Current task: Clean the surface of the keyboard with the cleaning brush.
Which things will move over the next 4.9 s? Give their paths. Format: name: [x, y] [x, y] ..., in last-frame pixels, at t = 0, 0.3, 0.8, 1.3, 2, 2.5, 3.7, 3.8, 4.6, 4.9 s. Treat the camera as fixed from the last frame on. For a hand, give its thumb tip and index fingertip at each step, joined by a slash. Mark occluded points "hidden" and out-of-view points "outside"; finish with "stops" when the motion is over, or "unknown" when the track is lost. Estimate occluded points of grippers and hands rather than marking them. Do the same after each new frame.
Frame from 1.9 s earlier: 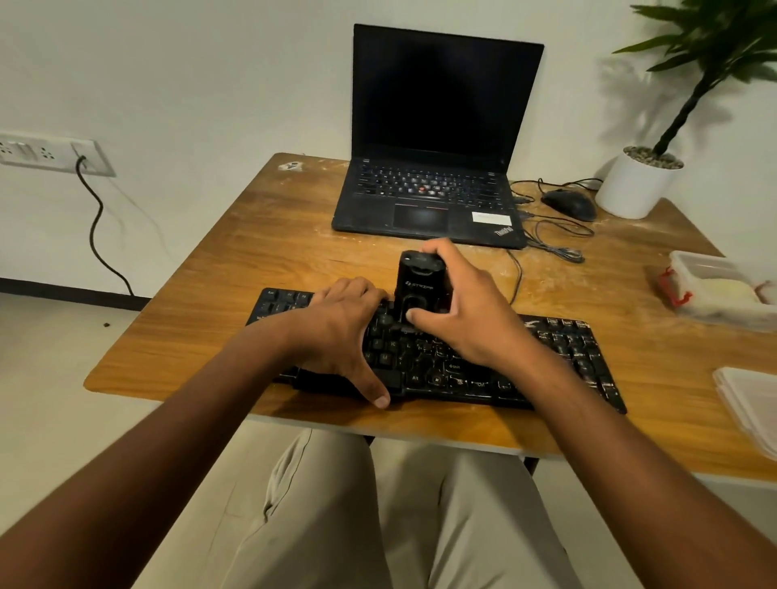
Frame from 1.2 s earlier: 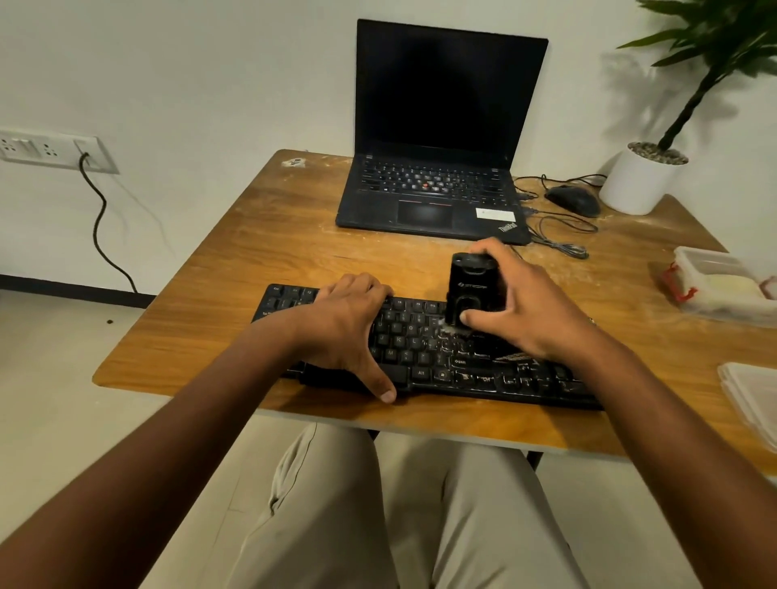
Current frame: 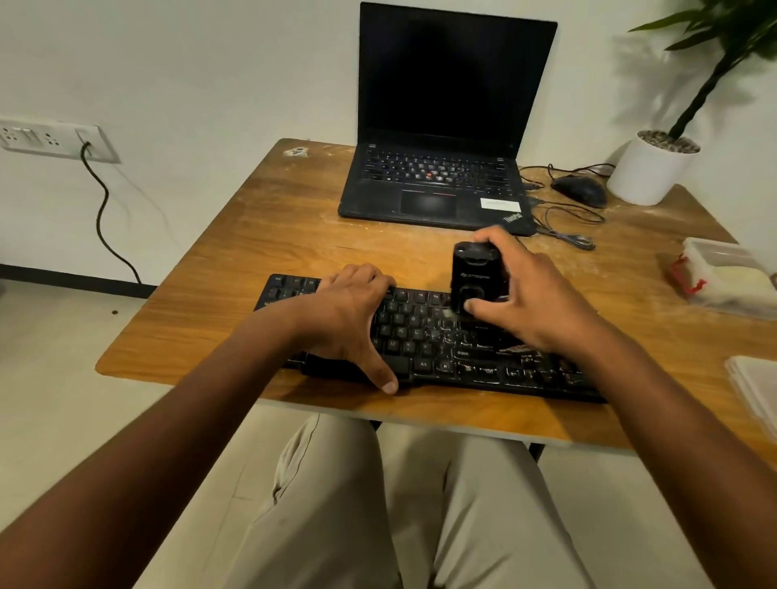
black cleaning brush: [477, 282] [462, 267] [493, 291] [494, 293] [493, 283] [497, 290] [477, 294] [452, 284] [476, 305] [449, 282]
right hand: [468, 305]/[468, 245] [448, 290]/[458, 228] [484, 316]/[481, 255] [483, 322]/[482, 259] [484, 309]/[479, 250] [490, 316]/[478, 257] [472, 321]/[461, 260] [444, 312]/[443, 249] [467, 332]/[460, 272] [438, 310]/[441, 247]

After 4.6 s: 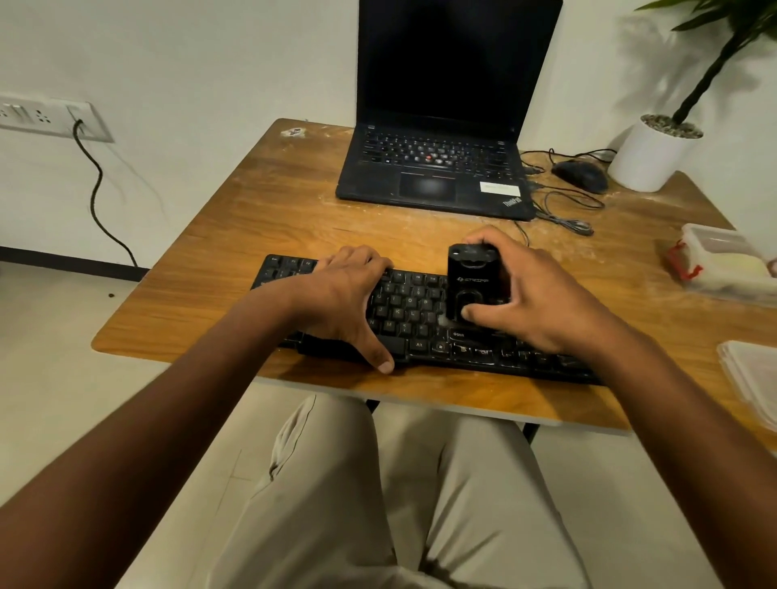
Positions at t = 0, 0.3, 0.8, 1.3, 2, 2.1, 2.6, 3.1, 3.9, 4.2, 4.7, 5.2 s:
black cleaning brush: [474, 287] [446, 263] [460, 271] [497, 269] [471, 279] [493, 286] [418, 285] [427, 283] [488, 305] [450, 287] [461, 284] [461, 293]
right hand: [463, 314]/[457, 253] [435, 291]/[439, 227] [450, 297]/[448, 236] [485, 297]/[485, 238] [463, 305]/[464, 242] [482, 312]/[479, 251] [404, 309]/[411, 250] [415, 313]/[418, 250] [478, 333]/[471, 272] [437, 317]/[443, 251] [442, 312]/[452, 247] [446, 325]/[452, 258]

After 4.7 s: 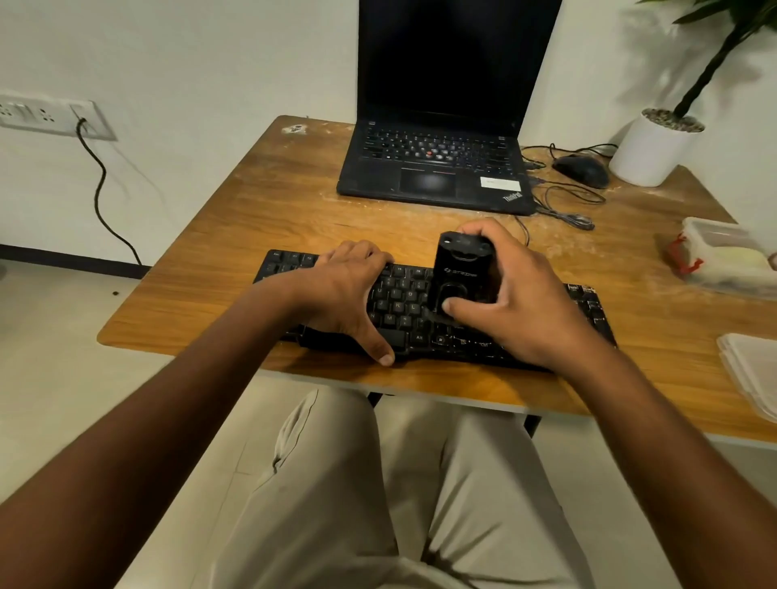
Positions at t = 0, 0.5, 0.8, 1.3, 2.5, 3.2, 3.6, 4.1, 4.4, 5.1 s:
black cleaning brush: [460, 277] [460, 285] [479, 310] [488, 310] [524, 287] [497, 286] [517, 305] [501, 286] [432, 245] [466, 253]
right hand: [442, 304]/[451, 240] [445, 317]/[451, 250] [470, 340]/[464, 279] [474, 340]/[473, 276] [509, 317]/[513, 250] [482, 319]/[490, 250] [504, 339]/[496, 277] [491, 315]/[482, 255] [417, 262]/[441, 203] [443, 258]/[485, 218]

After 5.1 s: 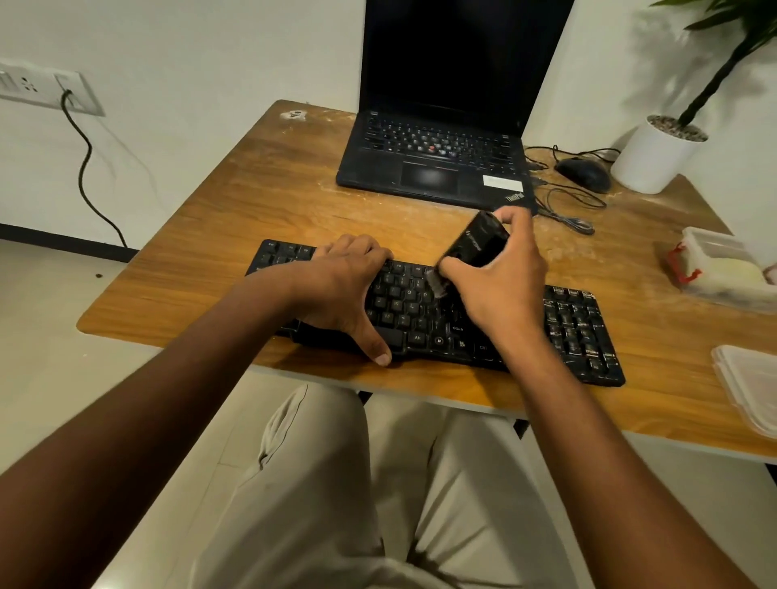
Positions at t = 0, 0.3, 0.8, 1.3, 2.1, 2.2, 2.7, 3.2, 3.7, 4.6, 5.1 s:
black cleaning brush: [469, 253] [492, 249] [578, 265] [536, 236] [511, 249] [523, 254] [527, 256] [516, 243] [523, 238] [535, 244] [543, 249]
left hand: [387, 360]/[395, 258] [387, 361]/[395, 259] [387, 361]/[398, 255] [464, 370]/[470, 264] [461, 371]/[471, 274] stops
right hand: [446, 256]/[490, 217] [466, 258]/[514, 208] [546, 276]/[602, 228] [513, 251]/[548, 201] [500, 273]/[508, 213] [515, 282]/[516, 222] [518, 282]/[517, 223] [506, 266]/[512, 208] [510, 262]/[519, 202] [521, 270]/[536, 214] [526, 269]/[550, 212]

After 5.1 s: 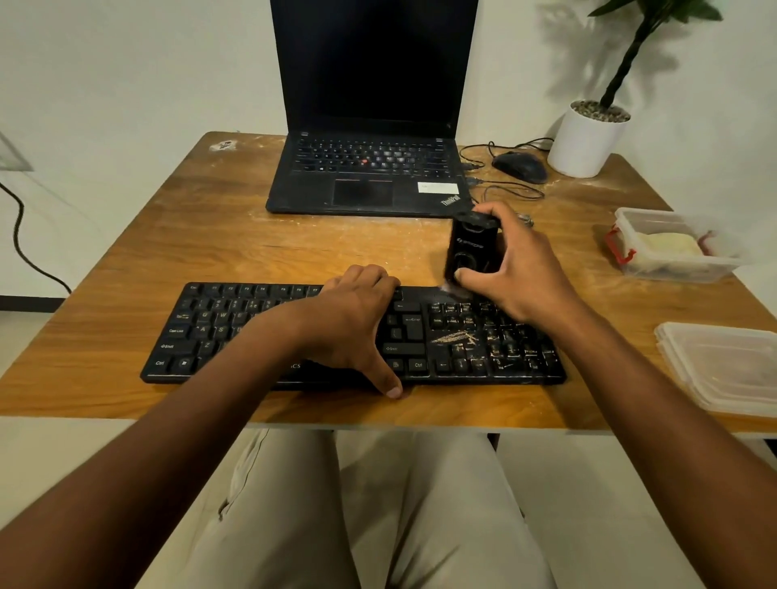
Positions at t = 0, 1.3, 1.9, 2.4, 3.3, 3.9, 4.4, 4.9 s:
black cleaning brush: [470, 254] [479, 270] [474, 279] [495, 275] [460, 259] [474, 284] [472, 280] [471, 265]
right hand: [457, 276]/[470, 216] [454, 286]/[481, 231] [449, 295]/[473, 245] [467, 290]/[494, 240] [447, 284]/[457, 224] [469, 314]/[461, 253] [465, 310]/[459, 248] [460, 291]/[463, 229]

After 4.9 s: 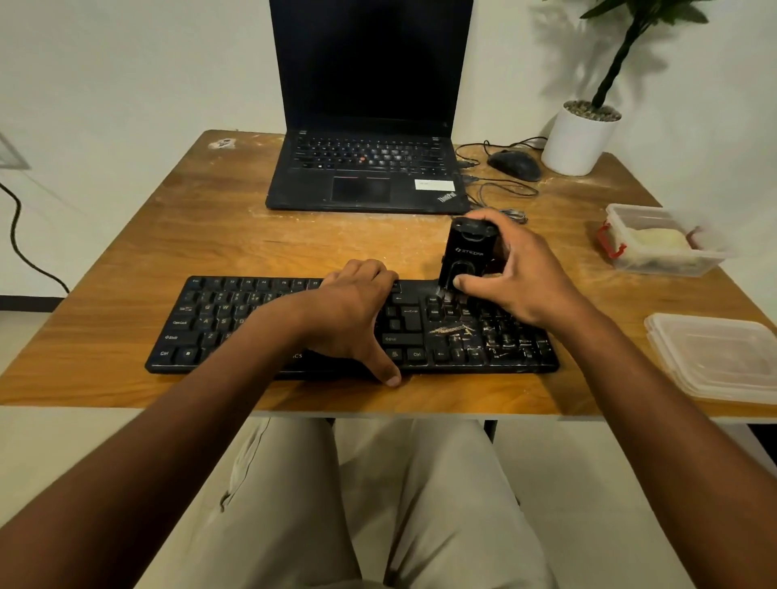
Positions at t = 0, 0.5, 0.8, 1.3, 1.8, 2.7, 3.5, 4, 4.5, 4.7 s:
black cleaning brush: [467, 257] [485, 289] [464, 294] [488, 290] [499, 292] [470, 285] [485, 310] [490, 299] [477, 287] [470, 253]
right hand: [457, 283]/[459, 222] [481, 317]/[466, 261] [460, 325]/[447, 265] [478, 321]/[470, 259] [491, 321]/[474, 262] [458, 312]/[457, 250] [475, 340]/[467, 278] [479, 330]/[474, 270] [466, 314]/[464, 253] [457, 281]/[464, 221]

